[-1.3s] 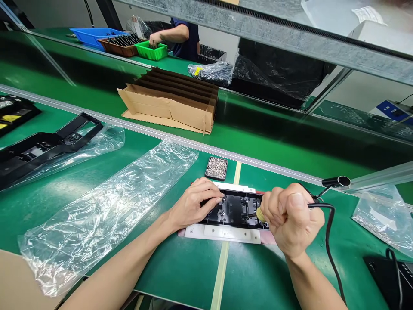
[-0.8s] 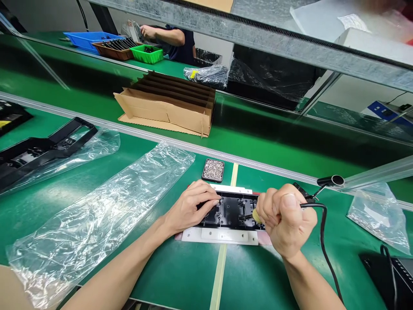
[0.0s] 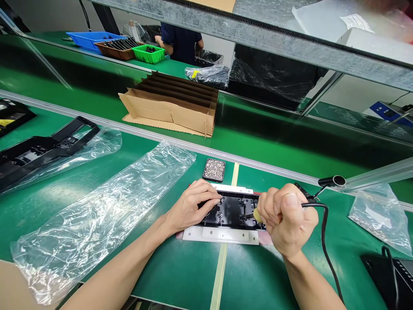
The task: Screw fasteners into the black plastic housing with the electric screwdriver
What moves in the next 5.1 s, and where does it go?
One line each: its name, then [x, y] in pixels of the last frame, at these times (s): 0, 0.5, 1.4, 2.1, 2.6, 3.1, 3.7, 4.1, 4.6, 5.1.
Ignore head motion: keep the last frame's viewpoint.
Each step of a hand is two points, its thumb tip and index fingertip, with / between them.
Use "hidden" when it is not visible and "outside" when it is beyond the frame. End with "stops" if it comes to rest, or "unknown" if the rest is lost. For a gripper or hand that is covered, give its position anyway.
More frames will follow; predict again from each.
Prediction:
corded electric screwdriver with yellow handle: [259, 214] [259, 215] [259, 214] [259, 214] [259, 214] [259, 215] [257, 215] [258, 215] [258, 216] [280, 206]
left hand: [218, 200]/[223, 200] [218, 200]/[224, 200] [218, 200]/[224, 200] [218, 200]/[224, 200] [218, 200]/[224, 200] [219, 204]/[224, 201] [223, 212]/[224, 201] stops
right hand: [285, 191]/[281, 217] [284, 192]/[280, 217] [285, 191]/[281, 217] [284, 192]/[281, 217] [283, 191]/[280, 217] [283, 192]/[281, 217] [284, 190]/[280, 217] [285, 188]/[282, 215] [282, 194]/[282, 220] [324, 176]/[314, 203]

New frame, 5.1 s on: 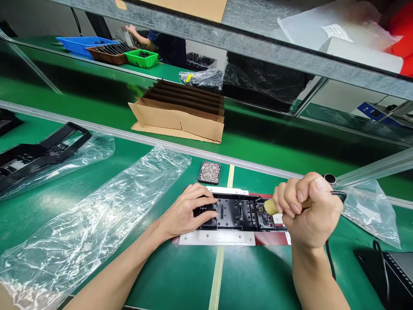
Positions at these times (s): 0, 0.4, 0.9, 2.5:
corded electric screwdriver with yellow handle: [272, 206] [263, 195] [255, 195] hidden
left hand: [217, 214]/[220, 203] [217, 213]/[220, 203] [217, 213]/[220, 203] [207, 210]/[211, 205]
right hand: [311, 176]/[304, 202] [296, 163]/[289, 188] [281, 164]/[277, 191] unknown

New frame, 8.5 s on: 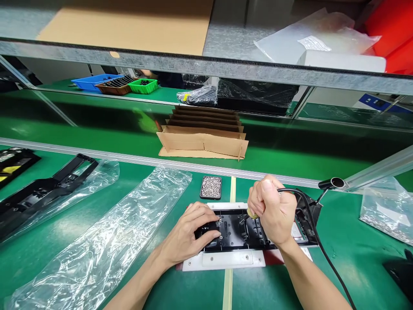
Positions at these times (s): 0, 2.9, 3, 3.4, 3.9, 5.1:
corded electric screwdriver with yellow handle: [253, 212] hidden hidden hidden [263, 200] [255, 211]

